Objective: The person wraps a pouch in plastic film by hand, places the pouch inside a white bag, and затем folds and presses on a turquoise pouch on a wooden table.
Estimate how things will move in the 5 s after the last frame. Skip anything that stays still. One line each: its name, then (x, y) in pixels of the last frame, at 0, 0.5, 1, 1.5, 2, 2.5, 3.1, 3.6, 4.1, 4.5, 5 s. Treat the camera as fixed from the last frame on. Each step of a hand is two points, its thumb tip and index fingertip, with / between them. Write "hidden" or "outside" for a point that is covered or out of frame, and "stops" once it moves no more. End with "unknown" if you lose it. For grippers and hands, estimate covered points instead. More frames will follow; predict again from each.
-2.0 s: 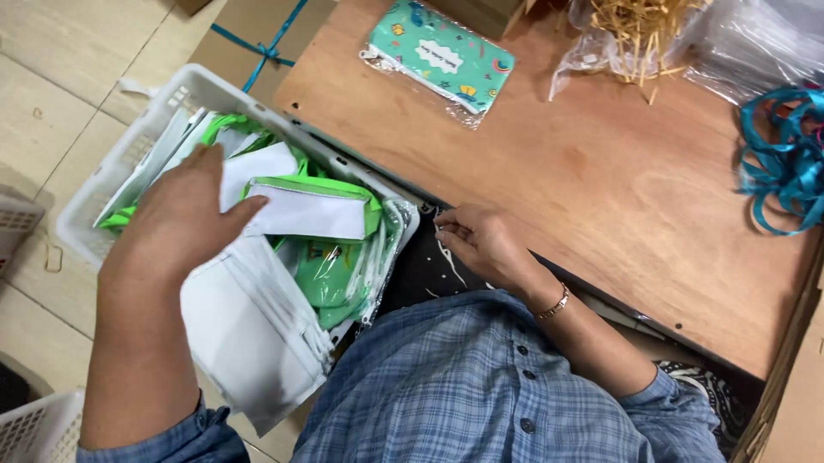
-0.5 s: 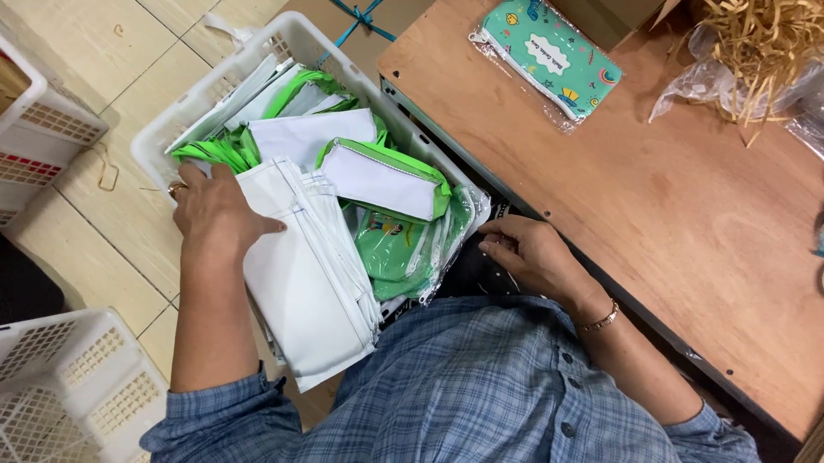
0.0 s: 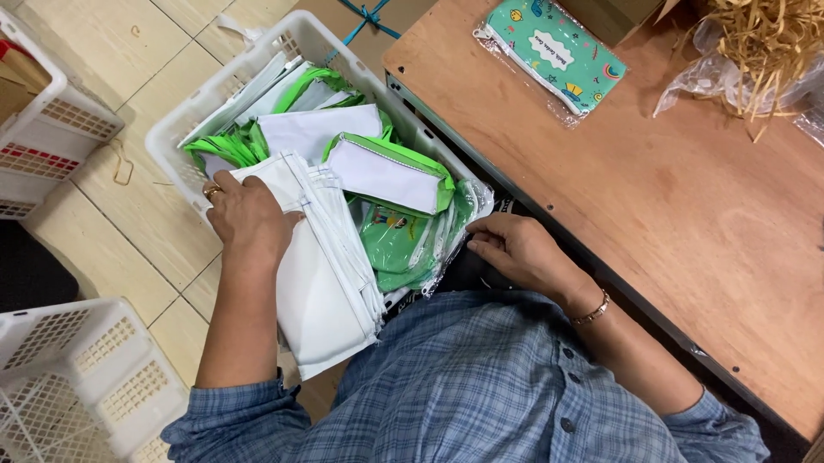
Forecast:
turquoise printed zipper pouch with white lining: (309, 266) (309, 259) (271, 132) (467, 64) (620, 176) (700, 215) (668, 227) (666, 254) (737, 270) (710, 331) (712, 355)
left hand: (293, 216)/(249, 191) (267, 200)/(224, 172) (211, 98)/(188, 106) outside (593, 119)/(577, 89) (748, 219)/(726, 213) (701, 228)/(690, 230) (700, 261)/(701, 261) (764, 288)/(818, 243) (720, 289)/(779, 297) (791, 303)/(799, 308)
right hand: (471, 243)/(463, 228) (469, 240)/(462, 226) (473, 239)/(468, 229) (519, 210)/(555, 139) (657, 221)/(653, 220) (711, 254)/(706, 252) (716, 241)/(697, 235) (711, 259)/(692, 260) (744, 291)/(752, 278) (793, 336)/(791, 324) (750, 314)/(739, 341)

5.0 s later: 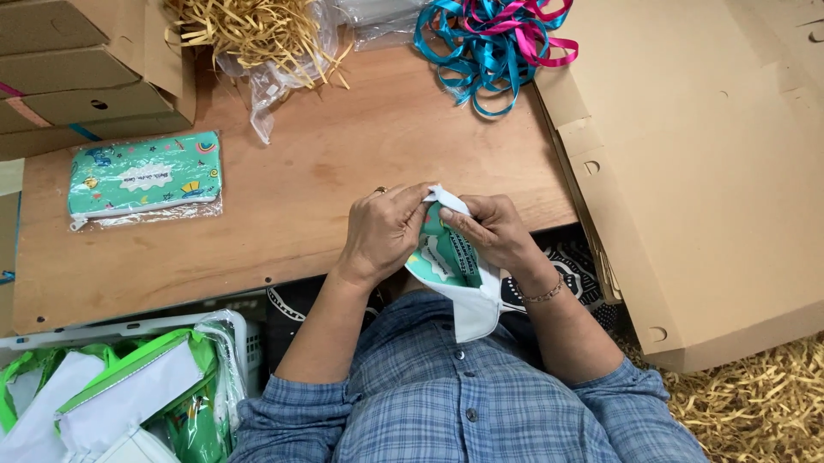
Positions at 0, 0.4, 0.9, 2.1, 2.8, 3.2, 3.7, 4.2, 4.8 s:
turquoise printed zipper pouch with white lining: (455, 260) (476, 266) (463, 244) (443, 176) (455, 257) (457, 263) (459, 276) (465, 252) (443, 195)
left hand: (430, 197)/(441, 192) (441, 219)/(436, 244) (466, 242)/(456, 210) (430, 203)/(427, 194) (419, 219)/(444, 194) (458, 222)/(457, 198) (458, 240)/(434, 265) (471, 235)/(445, 241) (425, 190)/(385, 180)
right hand: (440, 213)/(456, 235) (447, 216)/(459, 231) (495, 169)/(491, 204) (506, 193)/(478, 156) (457, 239)/(481, 163) (481, 231)/(464, 205) (469, 233)/(480, 250) (473, 184)/(478, 213) (441, 206)/(443, 192)

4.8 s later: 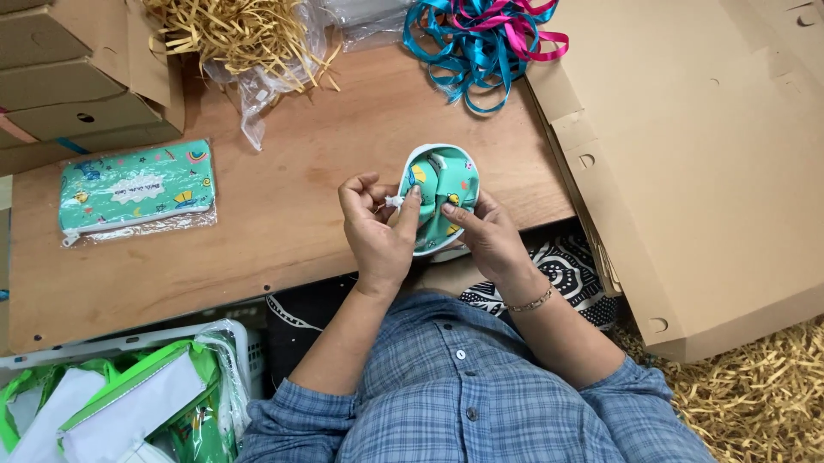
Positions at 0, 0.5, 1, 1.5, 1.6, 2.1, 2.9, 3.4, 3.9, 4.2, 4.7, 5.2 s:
turquoise printed zipper pouch with white lining: (438, 195) (440, 213) (472, 230) (486, 232) (484, 235) (480, 247) (478, 224) (463, 239) (430, 192) (419, 206) (421, 232) (418, 234)
left hand: (419, 191)/(379, 182) (416, 182)/(418, 200) (418, 215)/(431, 229) (447, 241)/(440, 199) (458, 235)/(460, 202) (437, 212)/(449, 223) (484, 268)/(476, 238) (444, 282)/(454, 262) (401, 163)/(404, 179) (380, 163)/(386, 198) (391, 171)/(387, 208) (390, 164)/(386, 206)
right hand: (437, 206)/(438, 192) (479, 179)/(470, 181) (524, 175)/(511, 185) (522, 169)/(518, 191) (516, 173)/(512, 197) (514, 182)/(509, 207) (530, 165)/(526, 196) (489, 169)/(488, 190) (464, 185)/(440, 170) (435, 199)/(430, 181) (443, 230)/(444, 233) (414, 238)/(414, 228)

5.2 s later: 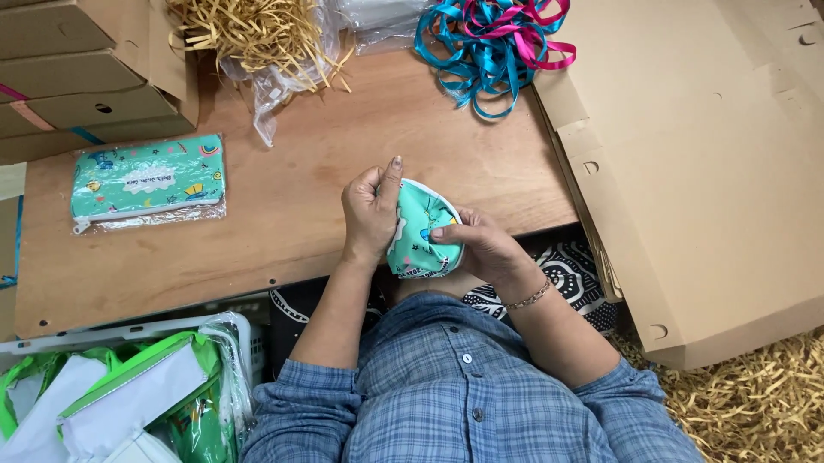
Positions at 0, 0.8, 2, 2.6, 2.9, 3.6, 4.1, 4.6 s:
turquoise printed zipper pouch with white lining: (424, 231) (448, 236) (480, 211) (476, 201) (477, 202) (446, 210) (448, 221) (454, 219)
left hand: (399, 163)/(393, 203) (407, 162)/(409, 209) (447, 211)/(437, 233) (438, 205)/(427, 223) (445, 203)/(431, 224) (473, 224)/(393, 161) (455, 203)/(419, 165) (472, 221)/(427, 182)
right hand: (420, 234)/(421, 225) (449, 275)/(449, 248) (514, 182)/(494, 156) (483, 182)/(477, 169) (485, 174)/(479, 172) (433, 220)/(435, 198) (435, 213)/(436, 198) (444, 219)/(435, 196)

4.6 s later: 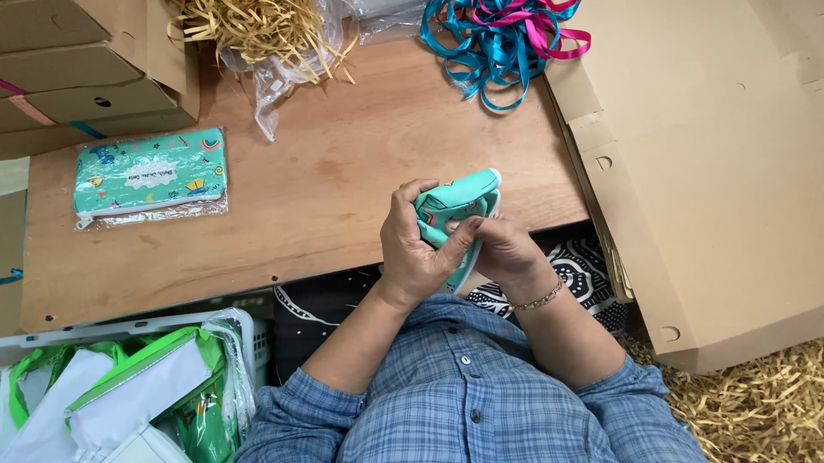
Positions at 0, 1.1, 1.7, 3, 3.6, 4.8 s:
turquoise printed zipper pouch with white lining: (458, 219) (491, 221) (469, 220) (458, 255) (457, 257) (451, 262)
left hand: (477, 222)/(430, 181) (445, 218)/(450, 227) (475, 200)/(443, 184) (458, 198)/(489, 195) (463, 187)/(457, 221) (477, 191)/(476, 224)
right hand: (448, 218)/(439, 194) (501, 204)/(490, 188) (464, 217)/(461, 183) (452, 237)/(452, 222) (465, 271)/(452, 243) (442, 274)/(429, 246)

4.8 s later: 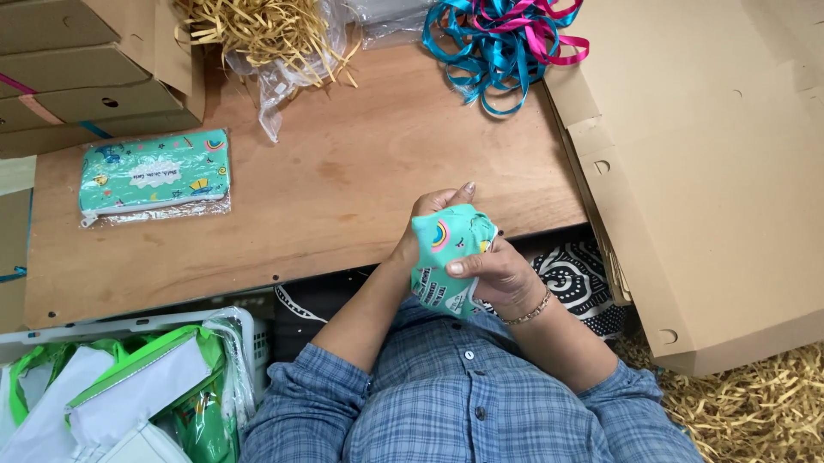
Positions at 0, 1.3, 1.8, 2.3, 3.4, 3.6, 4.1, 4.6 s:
turquoise printed zipper pouch with white lining: (451, 257) (462, 243) (438, 211) (460, 195) (469, 179) (467, 175) (497, 170) (468, 162)
left hand: (477, 188)/(476, 221) (451, 216)/(446, 219) (403, 172)/(403, 189) (384, 153)/(410, 140) (442, 212)/(438, 192) (431, 191)/(434, 178) (467, 203)/(488, 206) (460, 182)/(443, 167)
right hand: (442, 269)/(429, 241) (459, 203)/(460, 226) (461, 241)/(461, 239) (474, 171)/(470, 176) (514, 172)/(503, 174) (514, 160)/(501, 166) (530, 146)/(519, 145) (498, 170)/(488, 169)

